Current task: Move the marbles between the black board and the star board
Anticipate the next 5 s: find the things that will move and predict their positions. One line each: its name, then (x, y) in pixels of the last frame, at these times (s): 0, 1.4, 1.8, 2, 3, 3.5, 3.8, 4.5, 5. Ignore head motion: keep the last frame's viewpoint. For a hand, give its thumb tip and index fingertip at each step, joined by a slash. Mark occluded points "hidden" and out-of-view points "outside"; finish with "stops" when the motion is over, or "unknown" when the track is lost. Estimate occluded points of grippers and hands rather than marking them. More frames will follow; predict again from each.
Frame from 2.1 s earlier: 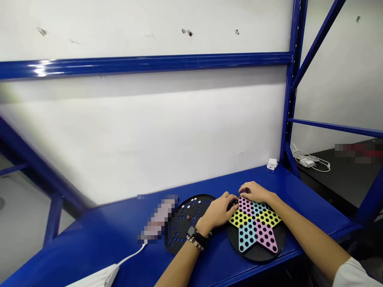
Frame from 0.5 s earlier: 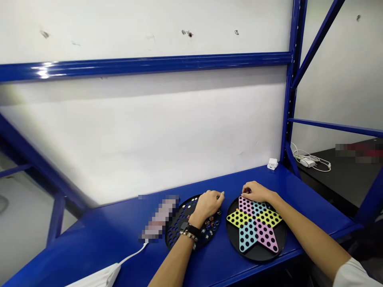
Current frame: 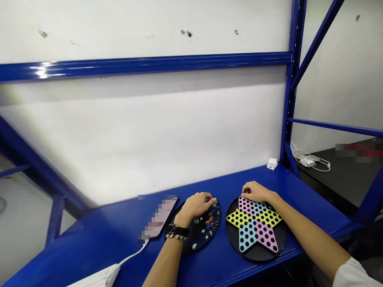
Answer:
star-pattern Chinese checkers board: (256, 226) (256, 226) (256, 226) (256, 226) (254, 223) (254, 222) (252, 218) stops
left hand: (216, 198)/(213, 202) (239, 205)/(234, 210) (212, 198)/(207, 203) (216, 195)/(213, 200) (230, 205)/(229, 205) (228, 205)/(230, 204) (228, 205)/(230, 204) (233, 207)/(231, 212) (233, 205)/(229, 214)
right hand: (242, 195)/(243, 197) (242, 195)/(243, 197) (251, 194)/(257, 196) (251, 195)/(257, 196) (248, 193)/(251, 196) (258, 194)/(262, 195) (245, 189)/(251, 192) stops

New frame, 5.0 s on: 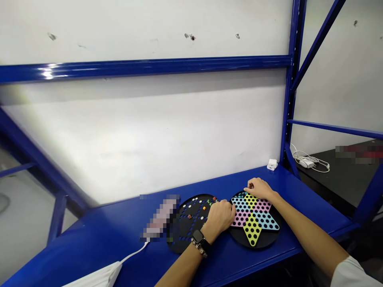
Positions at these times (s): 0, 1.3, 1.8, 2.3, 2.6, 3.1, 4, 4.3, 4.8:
star-pattern Chinese checkers board: (253, 217) (253, 217) (253, 217) (251, 228) (253, 223) (255, 224) (255, 225) (253, 223) (251, 219)
left hand: (233, 205)/(229, 214) (217, 198)/(210, 207) (230, 199)/(232, 199) (235, 206)/(239, 201) (234, 206)/(238, 199) (236, 206)/(235, 207) (236, 204)/(229, 216) (218, 193)/(213, 205) (210, 195)/(208, 200)
right hand: (245, 189)/(250, 192) (245, 189)/(251, 193) (244, 190)/(250, 194) (258, 201)/(258, 201) (251, 195)/(252, 197) (243, 194)/(246, 198) (243, 194)/(246, 198) (244, 193)/(247, 197) (245, 191)/(248, 195)

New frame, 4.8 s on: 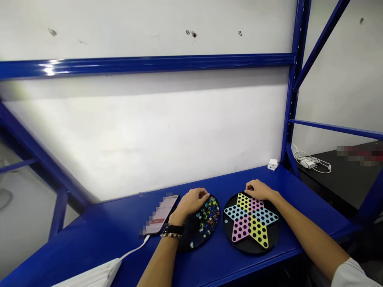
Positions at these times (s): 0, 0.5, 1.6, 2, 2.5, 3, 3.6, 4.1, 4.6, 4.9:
left hand: (209, 194)/(207, 199) (214, 205)/(214, 206) (215, 216)/(214, 215) (217, 202)/(216, 201) (229, 200)/(229, 200) (216, 221)/(214, 220) (214, 225)/(216, 222) (213, 225)/(214, 221) (227, 200)/(228, 200) (206, 228)/(206, 226)

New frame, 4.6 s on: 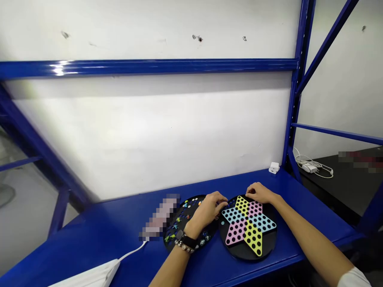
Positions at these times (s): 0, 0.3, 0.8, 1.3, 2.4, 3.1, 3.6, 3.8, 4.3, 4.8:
left hand: (228, 202)/(229, 202) (206, 231)/(206, 228) (217, 208)/(218, 208) (221, 200)/(226, 199) (208, 202)/(213, 203) (218, 220)/(219, 215) (218, 217)/(216, 217) (217, 228)/(218, 223) (214, 223)/(215, 221) (219, 217)/(222, 214)
right hand: (246, 194)/(247, 198) (246, 194)/(247, 198) (247, 195)/(247, 199) (246, 196)/(247, 201) (233, 206)/(226, 205) (236, 200)/(233, 198) (237, 200)/(236, 200) stops

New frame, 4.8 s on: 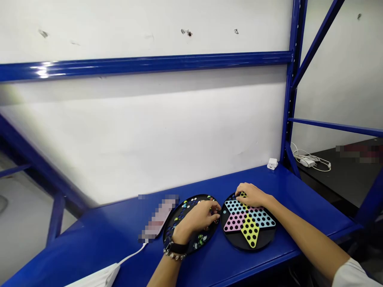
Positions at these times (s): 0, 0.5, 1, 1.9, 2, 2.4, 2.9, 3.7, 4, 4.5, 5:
left hand: (219, 215)/(221, 213) (211, 221)/(210, 224) (211, 234)/(215, 228) (220, 211)/(221, 209) (228, 209)/(229, 205) (229, 208)/(233, 207) (227, 208)/(233, 207) (208, 200)/(213, 198) (211, 202)/(213, 200) (224, 212)/(226, 211) (217, 203)/(220, 205)
right hand: (237, 198)/(236, 198) (237, 198)/(236, 199) (236, 198)/(236, 199) (237, 198)/(236, 198) (237, 198)/(236, 198) (238, 198)/(237, 198) (237, 197)/(237, 198) (238, 197)/(237, 197) (238, 197)/(237, 197) (237, 197)/(237, 198) (265, 207)/(268, 203)

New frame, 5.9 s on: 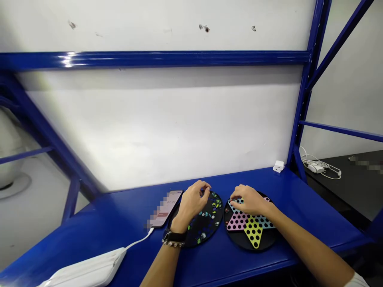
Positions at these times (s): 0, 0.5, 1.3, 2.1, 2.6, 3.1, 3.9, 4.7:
left hand: (207, 188)/(210, 190) (194, 189)/(196, 191) (209, 198)/(211, 192) (189, 188)/(191, 187) (178, 215)/(181, 212) (195, 211)/(193, 214) (211, 220)/(215, 211) (215, 217)/(216, 213)
right hand: (232, 202)/(230, 204) (239, 197)/(239, 197) (245, 191)/(243, 194) stops

